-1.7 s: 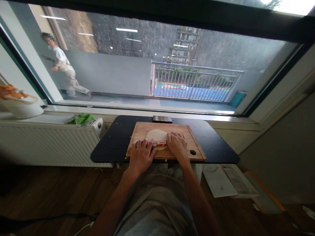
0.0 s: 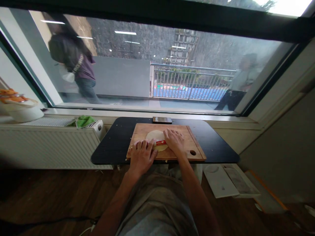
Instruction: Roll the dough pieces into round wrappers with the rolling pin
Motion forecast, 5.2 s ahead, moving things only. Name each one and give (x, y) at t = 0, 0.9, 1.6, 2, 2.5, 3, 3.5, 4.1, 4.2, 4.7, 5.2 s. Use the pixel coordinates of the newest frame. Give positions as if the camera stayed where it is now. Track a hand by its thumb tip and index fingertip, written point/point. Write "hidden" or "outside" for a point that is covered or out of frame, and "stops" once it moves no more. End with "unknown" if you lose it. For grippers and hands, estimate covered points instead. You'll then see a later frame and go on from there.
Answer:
left hand: (155, 149)/(154, 139) (156, 149)/(154, 139) (155, 149)/(155, 141) (156, 149)/(154, 138) (156, 149)/(154, 138) (156, 149)/(155, 140) (157, 150)/(155, 139) (154, 150)/(151, 140) (153, 147)/(151, 139) (153, 135)/(153, 134) (151, 147)/(150, 139)
right hand: (165, 132)/(165, 131) (165, 132)/(165, 132) (172, 143)/(174, 137) (165, 132)/(163, 131) (168, 136)/(166, 134) (171, 139)/(169, 136) (168, 134)/(166, 136) (169, 136)/(166, 137) stops

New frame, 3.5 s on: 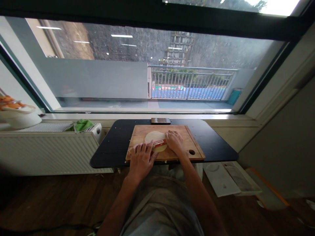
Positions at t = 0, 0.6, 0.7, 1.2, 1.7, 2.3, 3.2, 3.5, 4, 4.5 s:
wooden rolling pin with red label: (157, 144) (156, 147) (156, 146) (158, 142) (155, 144) (157, 141) (155, 143) (157, 138) (159, 134) (158, 134)
left hand: (156, 151)/(154, 141) (153, 152)/(150, 142) (152, 149)/(150, 140) (152, 136)/(151, 135) (150, 148)/(149, 140) (147, 139)/(147, 134) (144, 147)/(146, 137) (147, 134)/(148, 128) (154, 124)/(154, 121) (149, 131)/(151, 130)

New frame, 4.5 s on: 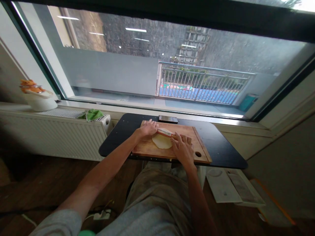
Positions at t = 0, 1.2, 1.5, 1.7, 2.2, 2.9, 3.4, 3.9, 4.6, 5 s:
right hand: (173, 139)/(175, 132) (173, 140)/(176, 132) (173, 139)/(175, 135) (174, 139)/(175, 136) (173, 140)/(175, 137) (178, 138)/(179, 137) stops

